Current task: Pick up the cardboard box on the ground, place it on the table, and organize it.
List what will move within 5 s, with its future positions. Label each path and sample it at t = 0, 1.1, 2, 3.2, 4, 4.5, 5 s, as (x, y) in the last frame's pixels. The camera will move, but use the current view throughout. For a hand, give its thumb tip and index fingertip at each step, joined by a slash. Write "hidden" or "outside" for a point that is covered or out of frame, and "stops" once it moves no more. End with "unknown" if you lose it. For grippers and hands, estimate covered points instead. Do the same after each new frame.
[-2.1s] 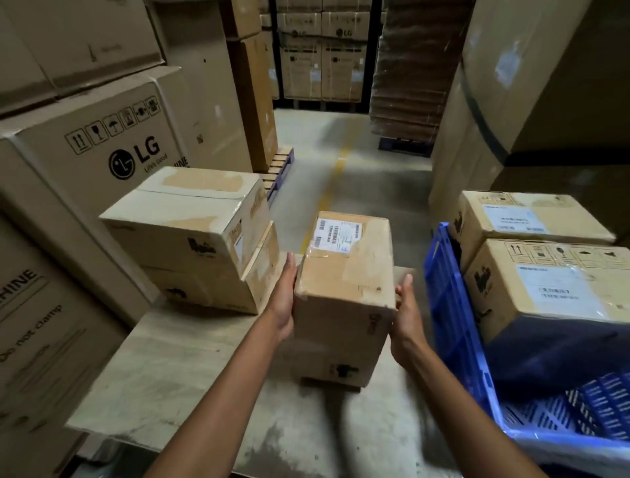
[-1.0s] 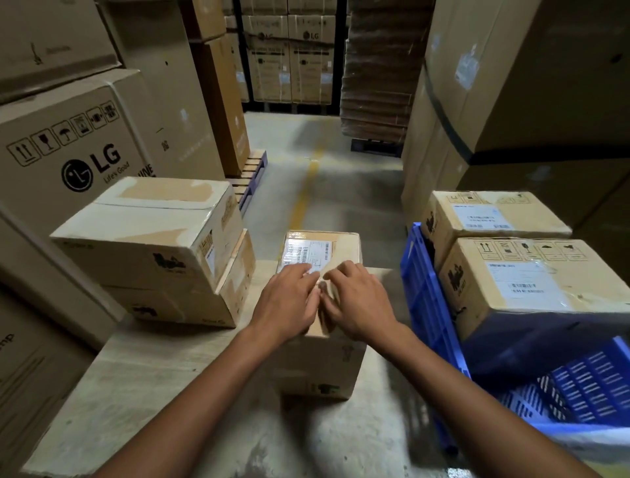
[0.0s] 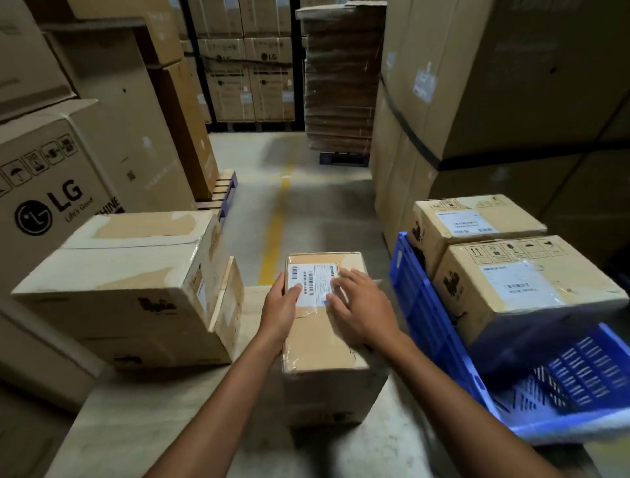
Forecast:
brown cardboard box with white label: (330, 335) (317, 385) (158, 411) (127, 406) stops
left hand: (297, 283)/(300, 273) (278, 365)/(257, 348) (85, 401)/(75, 377) (174, 445)/(188, 376) unknown
right hand: (329, 292)/(333, 277) (373, 378)/(377, 363) (174, 399)/(218, 373) (216, 469)/(262, 414) unknown

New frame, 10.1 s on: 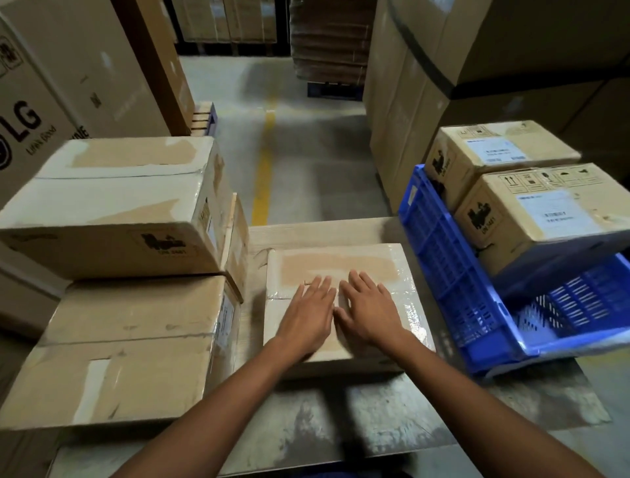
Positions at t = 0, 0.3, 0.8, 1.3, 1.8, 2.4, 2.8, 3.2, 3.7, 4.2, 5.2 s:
PICO cardboard box with pale patches: (345, 307) (345, 306) (342, 307) (342, 307) (342, 307) (342, 307) (348, 307) (345, 295) (339, 285) (336, 291) (336, 290)
left hand: (331, 301)/(334, 280) (334, 314)/(336, 291) (345, 361)/(350, 349) (395, 345)/(393, 324) (390, 312)/(387, 287) (374, 279)/(371, 257) (310, 265)/(288, 246) (280, 231)/(258, 224) (277, 276)/(260, 264) (297, 312)/(296, 291) (328, 254)/(329, 235)
right hand: (334, 303)/(342, 278) (343, 317)/(348, 295) (362, 355)/(361, 343) (397, 345)/(398, 325) (392, 313)/(391, 287) (380, 282)/(382, 259) (383, 275)/(401, 253) (386, 230)/(413, 212) (397, 273)/(416, 276) (307, 310)/(306, 288) (328, 259)/(336, 236)

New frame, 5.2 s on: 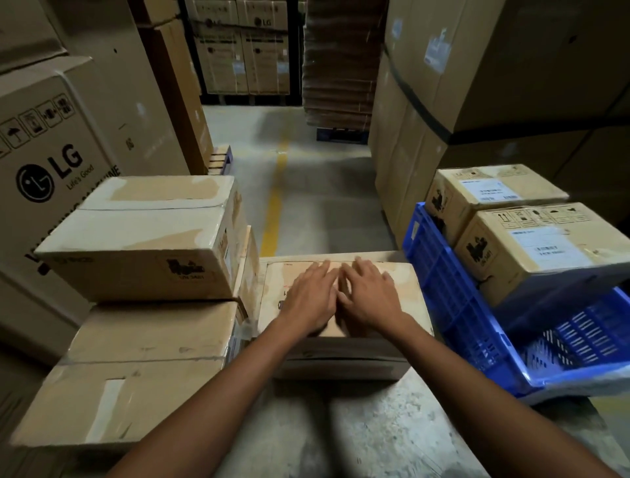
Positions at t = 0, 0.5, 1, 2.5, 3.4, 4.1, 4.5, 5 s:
left hand: (335, 281)/(336, 264) (344, 297)/(343, 289) (350, 329)/(356, 316) (296, 261)/(279, 244) (307, 330)/(305, 309) (310, 293)/(311, 271) (337, 289)/(336, 271) (351, 311)/(349, 297)
right hand: (335, 287)/(342, 266) (348, 297)/(352, 295) (365, 321)/(366, 314) (393, 282)/(421, 258) (325, 333)/(333, 311) (312, 303)/(319, 276) (335, 294)/(347, 270) (352, 316)/(353, 300)

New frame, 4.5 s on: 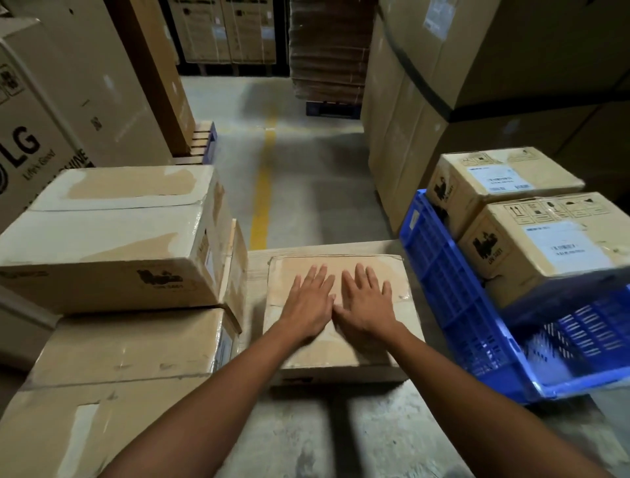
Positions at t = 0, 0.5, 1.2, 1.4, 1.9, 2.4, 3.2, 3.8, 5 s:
PICO cardboard box with pale patches: (342, 315) (344, 315) (343, 319) (343, 319) (343, 319) (343, 319) (360, 317) (351, 325) (339, 319)
left hand: (332, 291)/(331, 270) (349, 318)/(346, 299) (355, 356)/(351, 339) (373, 350)/(371, 323) (385, 324)/(385, 300) (381, 295)/(375, 275) (306, 301)/(294, 288) (297, 289)/(309, 281) (332, 285)/(333, 263)
right hand: (331, 297)/(343, 268) (350, 322)/(350, 302) (361, 355)/(359, 341) (377, 351)/(376, 329) (383, 334)/(390, 301) (383, 302)/(384, 276) (400, 287)/(409, 269) (344, 305)/(345, 282) (339, 293)/(343, 275)

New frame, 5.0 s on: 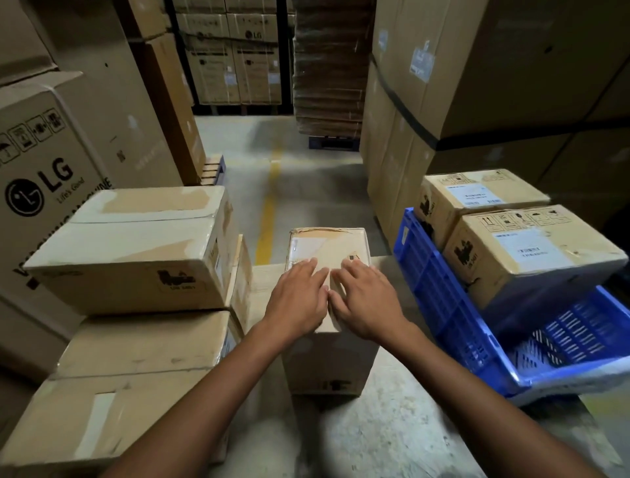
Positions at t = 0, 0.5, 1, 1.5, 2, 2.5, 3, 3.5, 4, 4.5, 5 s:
PICO cardboard box with pale patches: (330, 310) (329, 308) (332, 307) (334, 323) (334, 336) (331, 316) (334, 321) (330, 320) (331, 322) (331, 324) (363, 324)
left hand: (324, 283)/(326, 265) (325, 253)/(318, 256) (276, 243)/(309, 255) (255, 298)/(280, 304) (282, 275)/(304, 299) (281, 248)/(315, 260) (283, 284)/(300, 289) (319, 328)/(321, 308) (327, 295)/(329, 270) (320, 275)/(321, 253) (322, 258)/(325, 242)
right hand: (330, 288)/(335, 276) (332, 262)/(342, 255) (379, 257)/(353, 267) (393, 298)/(367, 318) (380, 278)/(358, 296) (399, 257)/(364, 274) (400, 290)/(369, 308) (336, 323)/(333, 316) (328, 297)/(332, 279) (326, 276)/(334, 258) (329, 277)/(337, 263)

